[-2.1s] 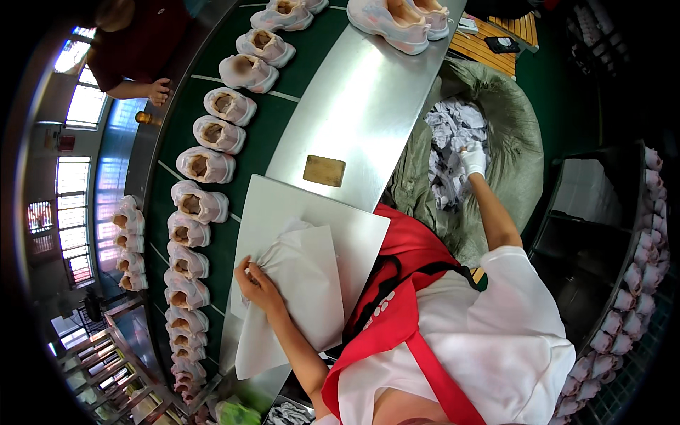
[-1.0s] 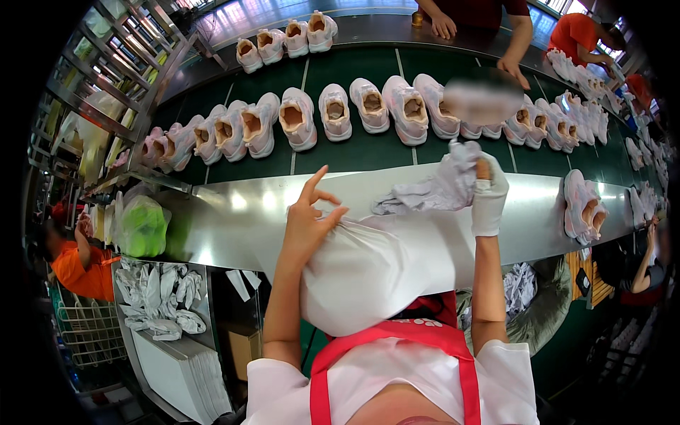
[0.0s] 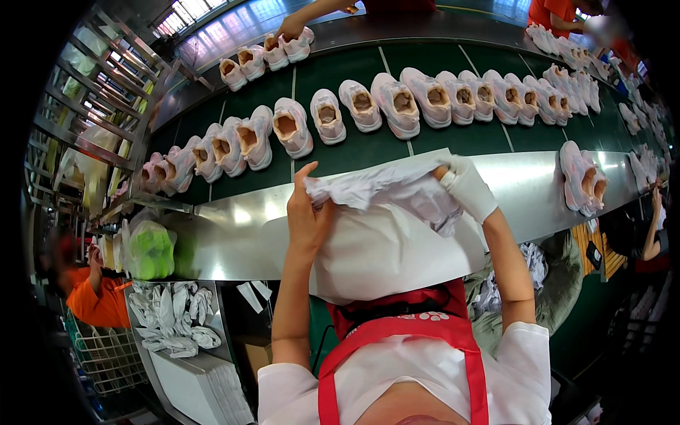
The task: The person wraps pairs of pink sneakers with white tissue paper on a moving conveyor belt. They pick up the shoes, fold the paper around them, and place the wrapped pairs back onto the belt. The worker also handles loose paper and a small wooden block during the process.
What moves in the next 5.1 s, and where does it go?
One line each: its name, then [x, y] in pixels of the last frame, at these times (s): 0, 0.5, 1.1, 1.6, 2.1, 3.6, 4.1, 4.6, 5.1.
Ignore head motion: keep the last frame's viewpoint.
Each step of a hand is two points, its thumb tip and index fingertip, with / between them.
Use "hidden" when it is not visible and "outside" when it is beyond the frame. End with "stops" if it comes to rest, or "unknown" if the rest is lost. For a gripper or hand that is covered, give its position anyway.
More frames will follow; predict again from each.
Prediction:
white tissue paper sheet: [382, 246] [389, 255] [369, 250] [378, 275] [347, 247] [322, 234] [323, 209] [289, 191] [289, 175]
crumpled stuffing paper: [388, 191] [368, 186] [361, 189] [354, 204] [301, 189] hidden hidden hidden hidden
left hand: [334, 189]/[328, 185] [400, 200]/[379, 203] [345, 204]/[325, 209] [378, 214]/[358, 216] [335, 184]/[322, 197] [310, 183]/[354, 183] [334, 218]/[326, 187] [267, 166]/[269, 157] [257, 151]/[277, 160]
right hand: [430, 168]/[427, 170] [389, 204]/[379, 194] [429, 176]/[423, 171] [372, 225]/[365, 217] [351, 290]/[389, 197] [335, 298]/[324, 293] [325, 231]/[326, 186] [293, 225]/[289, 180] [305, 197]/[308, 174]

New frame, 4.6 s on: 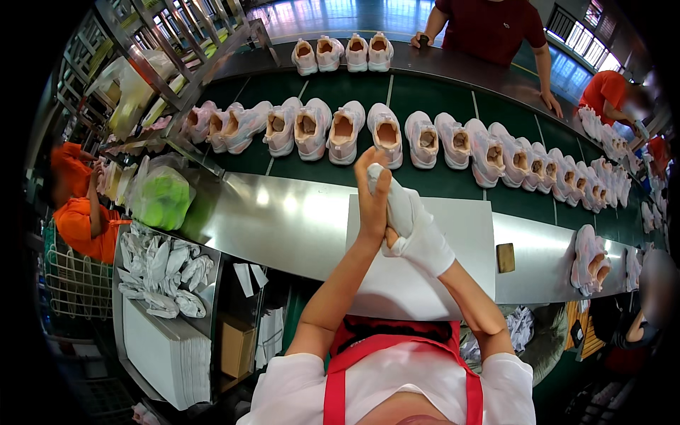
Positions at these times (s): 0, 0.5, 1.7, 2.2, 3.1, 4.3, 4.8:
white tissue paper sheet: [393, 200] [385, 182] [407, 137] hidden hidden hidden hidden
small wooden block: [506, 257] [506, 257] hidden hidden [508, 256] [482, 256] [482, 256]
white tissue paper sheet: [425, 266] [425, 266] [425, 266] [425, 266] [425, 266] [444, 287] [447, 290]
crumpled stuffing paper: hidden hidden hidden hidden hidden [519, 330] [504, 335]
pink sneaker: [385, 133] [385, 133] [401, 146] [408, 149] [426, 145] stops
left hand: [385, 168]/[379, 158] [360, 145]/[378, 163] [406, 145]/[404, 131] [410, 127]/[408, 121] [459, 257]/[472, 248] [442, 246]/[440, 245] [440, 233]/[444, 233]
right hand: [386, 234]/[394, 189] [391, 209]/[402, 188] [414, 129]/[417, 115] [417, 139]/[416, 124] [506, 254]/[519, 246] [517, 323]/[517, 327] [505, 334]/[504, 333]

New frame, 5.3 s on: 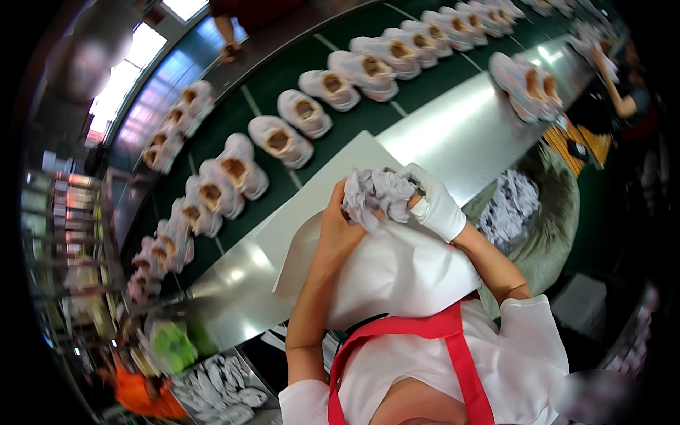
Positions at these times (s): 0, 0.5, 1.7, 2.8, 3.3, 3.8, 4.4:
white tissue paper sheet: [382, 271] [361, 267] [332, 256] [308, 265] [317, 266] stops
crumpled stuffing paper: [377, 194] [328, 209] [293, 201] [327, 207] [332, 208] stops
crumpled stuffing paper: hidden hidden hidden [489, 235] [501, 233] [505, 226] [501, 257]
left hand: [380, 211]/[360, 176] [306, 228]/[305, 209] [271, 222]/[270, 232] [298, 212]/[294, 229] stops
right hand: [410, 195]/[399, 179] [351, 205]/[341, 169] [383, 168]/[377, 155] [480, 240]/[490, 243] [504, 242]/[504, 241] [500, 250]/[515, 230] [532, 249]/[528, 239]

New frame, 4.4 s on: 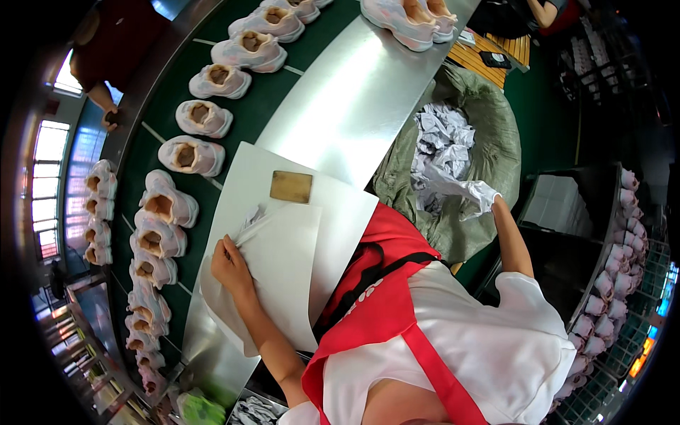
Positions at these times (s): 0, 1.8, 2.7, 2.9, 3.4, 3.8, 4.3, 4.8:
white tissue paper sheet: [271, 274] [229, 322] [217, 267] [210, 262] [233, 323] [221, 299] [203, 278] [228, 240]
crumpled stuffing paper: [452, 186] [177, 273] hidden hidden hidden hidden hidden hidden
left hand: [227, 238]/[232, 253] [182, 282]/[178, 288] [264, 284]/[224, 266] [259, 281]/[227, 262] [180, 300]/[216, 253] [196, 295]/[210, 266] [194, 282]/[187, 267] outside
right hand: [480, 167]/[472, 158] [224, 311]/[169, 265] [217, 301]/[194, 257] [220, 300]/[201, 263] [281, 343]/[261, 356] [242, 318]/[217, 298] [235, 296]/[192, 265] [252, 265]/[229, 227]

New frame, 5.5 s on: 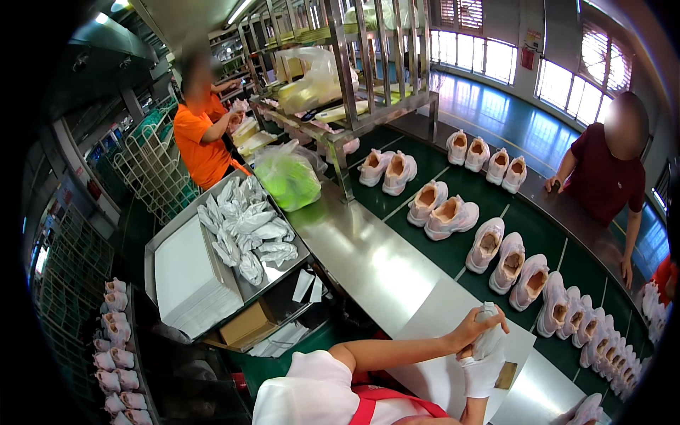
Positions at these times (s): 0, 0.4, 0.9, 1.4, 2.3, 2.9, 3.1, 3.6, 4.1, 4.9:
white tissue paper sheet: [487, 329] [498, 320] [504, 320] [573, 308] [566, 303] hidden hidden hidden hidden hidden
pink sneaker: [529, 282] [529, 282] [529, 282] [549, 294] [554, 302] [562, 294] stops
pink sneaker: [427, 203] [427, 203] [427, 203] [427, 203] [427, 203] [427, 203] [427, 203] [427, 203] [462, 206] [463, 222]
left hand: [502, 317]/[509, 318] [509, 299]/[511, 314] [509, 299]/[510, 310] [567, 280]/[569, 269] [559, 304]/[569, 285] [582, 386]/[595, 378] outside outside/[562, 414] [474, 220]/[463, 211] [477, 225]/[466, 215]
right hand: [469, 346]/[488, 331] [481, 345]/[512, 324] [487, 350]/[512, 325] [568, 325]/[577, 324] [566, 296]/[571, 286] [566, 314]/[573, 298] [533, 334]/[535, 318] [505, 348]/[504, 337] [493, 343]/[496, 316] [461, 372]/[470, 358]

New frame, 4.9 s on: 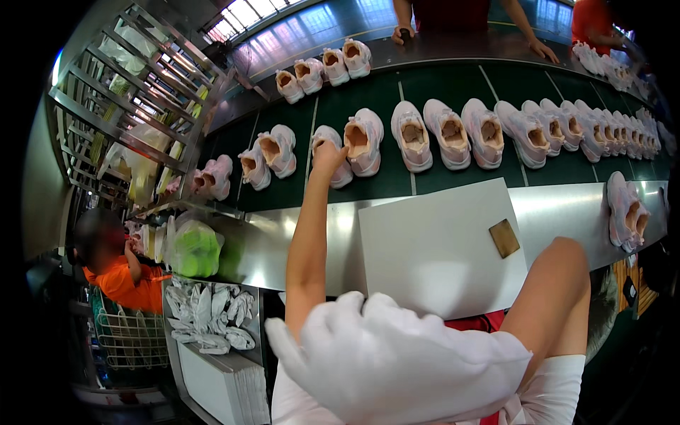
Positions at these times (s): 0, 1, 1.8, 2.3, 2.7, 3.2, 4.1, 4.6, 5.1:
small wooden block: [504, 238] [498, 236] [518, 219] [524, 215] [496, 230] [498, 238] stops
white tissue paper sheet: [441, 250] [441, 250] [422, 255] [423, 269] [430, 263] [401, 224] [475, 288] [468, 286] [472, 291]
pink sneaker: [331, 156] [347, 151] stops
green woven sack: [560, 326] [560, 326] [560, 326] [560, 326] [560, 326] [560, 326] [560, 326] [543, 338] [551, 335]
left hand: [347, 145]/[333, 145] [461, 253]/[473, 219] [488, 240]/[491, 231] [484, 254]/[481, 249] [481, 254]/[477, 250] [479, 248]/[475, 242] [470, 246]/[465, 248] [467, 244]/[461, 247] [469, 252]/[465, 254]
right hand: [347, 373]/[337, 360] [496, 242]/[506, 214] [509, 230]/[509, 215] [508, 232]/[509, 208] [466, 231]/[447, 191] [382, 317]/[348, 240] [574, 278]/[572, 271] [509, 261]/[511, 264] [541, 301]/[551, 293]

